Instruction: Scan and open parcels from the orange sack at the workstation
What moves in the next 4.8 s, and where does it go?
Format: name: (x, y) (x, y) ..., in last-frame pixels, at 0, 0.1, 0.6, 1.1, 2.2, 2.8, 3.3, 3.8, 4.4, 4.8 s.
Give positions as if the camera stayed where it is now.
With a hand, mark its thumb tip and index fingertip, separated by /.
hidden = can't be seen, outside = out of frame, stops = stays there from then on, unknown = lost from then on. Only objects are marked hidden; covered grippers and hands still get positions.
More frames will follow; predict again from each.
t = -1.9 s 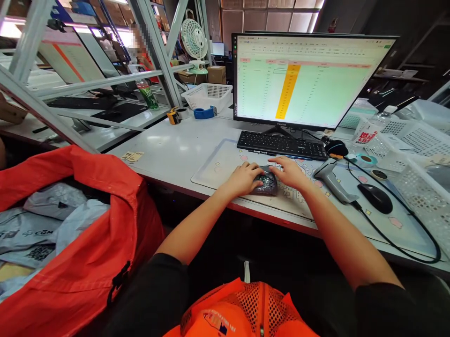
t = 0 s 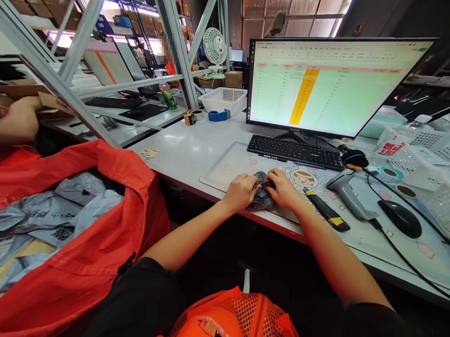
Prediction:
dark gray plastic mailer bag: (261, 193) (261, 192) (265, 183) (276, 209) (252, 180) (252, 180) (252, 180) (259, 179) (254, 183) (252, 181)
torn gray plastic scrap: hidden hidden hidden (295, 172) (391, 320) (359, 270) hidden hidden hidden hidden
left hand: (259, 185)/(256, 186) (260, 185)/(258, 188) (276, 191)/(266, 199) (266, 214)/(258, 223) outside/(383, 311) (346, 266)/(341, 272) (271, 205)/(270, 209) (258, 193)/(258, 185) (252, 208)/(259, 207) (256, 187)/(255, 189)
right hand: (266, 186)/(264, 184) (266, 184)/(265, 184) (275, 182)/(273, 178) (290, 170)/(294, 167) (382, 303)/(385, 287) (378, 311)/(377, 293) unknown

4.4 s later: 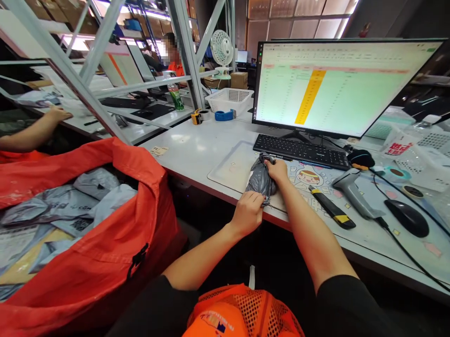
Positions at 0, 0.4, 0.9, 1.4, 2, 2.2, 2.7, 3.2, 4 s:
black and yellow utility knife: (332, 208) (332, 208) (332, 208) (332, 208) (329, 198) (294, 179) (282, 192) (307, 184) (319, 201)
left hand: (259, 203)/(266, 202) (264, 182)/(262, 185) (257, 175)/(255, 178) (245, 176)/(243, 184) (258, 192)/(257, 162) (259, 194)/(251, 159) (257, 197)/(247, 162) (262, 197)/(263, 181) (258, 198)/(259, 199)
right hand: (265, 160)/(267, 167) (265, 163)/(269, 167) (272, 176)/(275, 183) (275, 175)/(276, 180) (332, 202)/(334, 195) (303, 181)/(295, 174) (289, 192)/(281, 191) (302, 186)/(300, 177) (268, 171)/(267, 163)

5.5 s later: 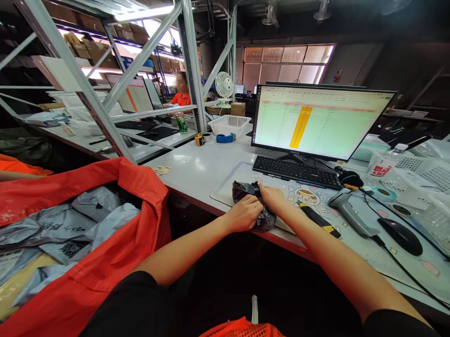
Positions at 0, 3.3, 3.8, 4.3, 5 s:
dark gray plastic mailer bag: (256, 205) hidden outside hidden hidden
pinkish bubble wrap: hidden hidden (310, 271) (307, 262) (298, 260)
round white jar with blue label: hidden hidden (313, 272) (305, 259) (294, 255)

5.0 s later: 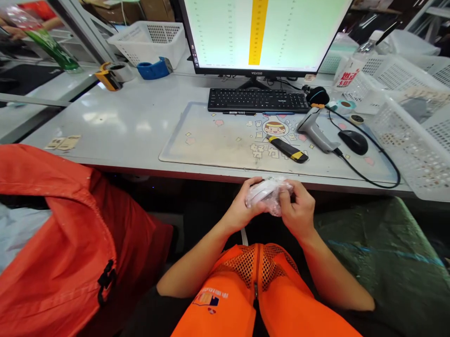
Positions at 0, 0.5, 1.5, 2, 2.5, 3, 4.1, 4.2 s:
pinkish bubble wrap: (270, 196) (276, 210) hidden hidden hidden hidden hidden hidden
round white jar with blue label: (266, 193) (259, 202) (246, 173) (243, 178) (233, 190) (234, 194) (235, 189) (236, 190)
left hand: (266, 205)/(263, 181) (262, 215)/(257, 198) (245, 173)/(239, 167) (141, 166)/(136, 158) (243, 195)/(227, 178) (235, 202)/(228, 164) (244, 193)/(230, 179) (244, 194)/(230, 180)
right hand: (285, 189)/(282, 187) (278, 190)/(275, 197) unknown

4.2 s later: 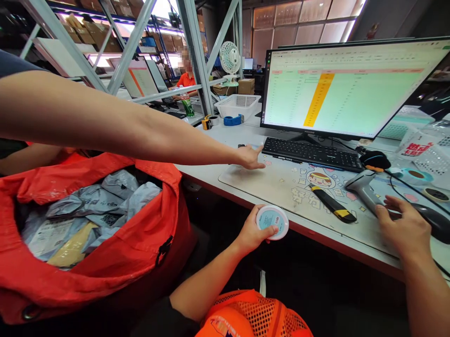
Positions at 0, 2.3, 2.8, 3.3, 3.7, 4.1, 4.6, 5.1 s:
round white jar with blue label: (272, 223) hidden (284, 166) (283, 163) (283, 163) (285, 162) (288, 166) (288, 165)
gray handheld barcode scanner: (366, 191) hidden hidden hidden (360, 182) (360, 183) (317, 173) (346, 183)

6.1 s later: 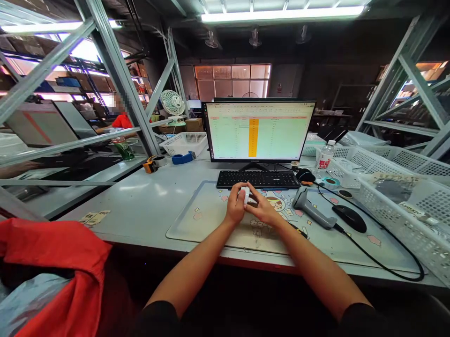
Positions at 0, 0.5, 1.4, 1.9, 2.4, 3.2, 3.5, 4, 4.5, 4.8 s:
round white jar with blue label: (245, 196) (242, 200) (259, 189) (254, 197) (261, 204) hidden hidden (246, 194) (245, 198) (251, 212)
white jar lid: hidden (233, 197) (245, 190) (251, 197) hidden hidden hidden hidden hidden hidden
left hand: (243, 189)/(248, 186) (225, 184)/(234, 183) (237, 178)/(245, 177) (247, 182)/(255, 180) (267, 208)/(268, 194) (253, 207)/(250, 200) (253, 206)/(250, 199) (251, 197)/(249, 192) (246, 186)/(247, 186) (255, 207)/(252, 196)
right hand: (243, 208)/(242, 185) (243, 209)/(243, 187) (267, 183)/(256, 183) (247, 206)/(248, 186) unknown

